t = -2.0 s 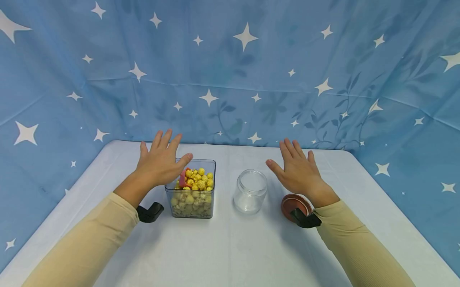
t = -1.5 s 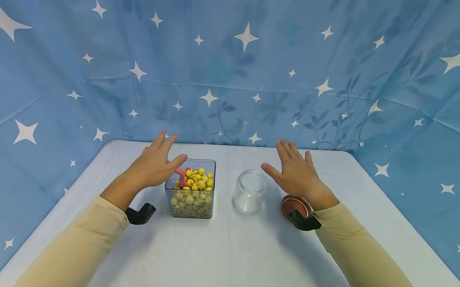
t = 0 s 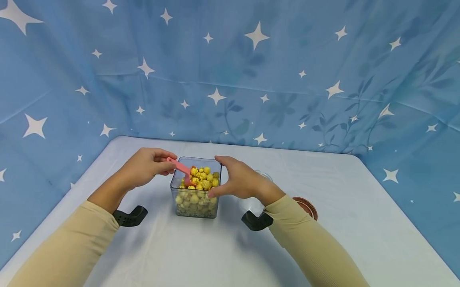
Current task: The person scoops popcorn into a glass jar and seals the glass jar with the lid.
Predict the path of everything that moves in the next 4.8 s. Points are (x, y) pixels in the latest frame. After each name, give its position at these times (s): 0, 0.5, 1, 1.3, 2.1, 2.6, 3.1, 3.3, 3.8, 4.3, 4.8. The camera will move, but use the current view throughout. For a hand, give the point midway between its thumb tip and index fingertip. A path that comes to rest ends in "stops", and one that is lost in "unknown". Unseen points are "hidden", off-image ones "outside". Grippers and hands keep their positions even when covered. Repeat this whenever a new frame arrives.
pink plastic scoop: (186, 174) (186, 172) (188, 172) (186, 171) (183, 169) (184, 166) (201, 163) (208, 162) (228, 163) (235, 168) (236, 168)
left hand: (179, 162) (172, 162) (173, 163) (169, 163) (160, 162) (160, 159) (174, 155) (183, 153) (205, 150) (216, 154) (218, 155)

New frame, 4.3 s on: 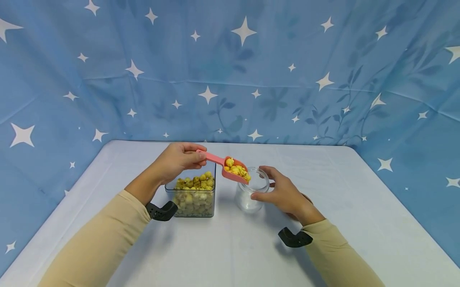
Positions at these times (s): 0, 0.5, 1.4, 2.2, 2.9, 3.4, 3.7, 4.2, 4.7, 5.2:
pink plastic scoop: (228, 166) (228, 166) (218, 163) (173, 167) (172, 167) (180, 173) (178, 173) (184, 177) stops
left hand: (209, 153) (210, 153) (195, 151) (151, 149) (166, 148) (177, 158) (171, 160) (172, 168) (171, 166) (171, 164)
right hand: (259, 181) (259, 182) (258, 182) (230, 172) (210, 173) stops

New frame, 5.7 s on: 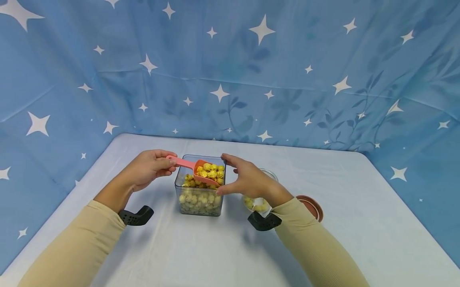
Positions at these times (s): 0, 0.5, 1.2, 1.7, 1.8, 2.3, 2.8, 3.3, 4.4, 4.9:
pink plastic scoop: (199, 169) (200, 167) (198, 166) (199, 166) (197, 166) (199, 167) (194, 163) (195, 162) (196, 163) (192, 157)
left hand: (179, 159) (179, 158) (174, 160) (175, 160) (174, 160) (176, 161) (170, 157) (172, 156) (172, 157) (168, 152)

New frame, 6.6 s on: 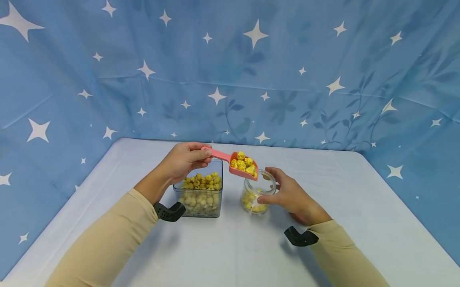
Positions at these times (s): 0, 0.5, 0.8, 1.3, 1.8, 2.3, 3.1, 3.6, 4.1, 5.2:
pink plastic scoop: (236, 163) (238, 165) (237, 165) (236, 163) (214, 160) (180, 159) (184, 168) (188, 173) (191, 174) (193, 178)
left hand: (214, 150) (221, 150) (222, 150) (219, 148) (193, 146) (160, 145) (180, 150) (186, 155) (182, 162) (184, 167)
right hand: (265, 183) (265, 184) (264, 184) (265, 184) (266, 181) (249, 169) (219, 173) stops

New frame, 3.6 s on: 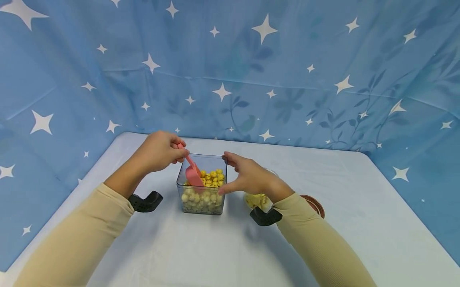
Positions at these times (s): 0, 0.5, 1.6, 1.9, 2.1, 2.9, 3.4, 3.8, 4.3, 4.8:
pink plastic scoop: (193, 171) (195, 171) (197, 176) (201, 177) (199, 177) (202, 172) (201, 167) (198, 166) (200, 166) (193, 166)
left hand: (190, 152) (186, 159) (188, 164) (192, 166) (192, 167) (189, 162) (181, 160) (178, 160) (180, 159) (172, 162)

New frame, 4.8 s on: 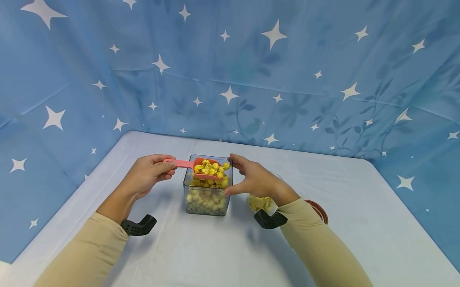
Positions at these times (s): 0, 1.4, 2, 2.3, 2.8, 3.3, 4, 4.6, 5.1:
pink plastic scoop: (199, 167) (227, 158) (248, 165) (249, 168) (249, 167) (246, 164) (207, 155) (193, 159) (196, 162)
left hand: (179, 162) (204, 150) (229, 153) (234, 155) (237, 151) (231, 149) (188, 142) (183, 141) (198, 148)
right hand: (230, 172) (273, 178) (271, 183) (271, 184) (272, 184) (272, 184) (269, 173) (231, 171) (227, 172)

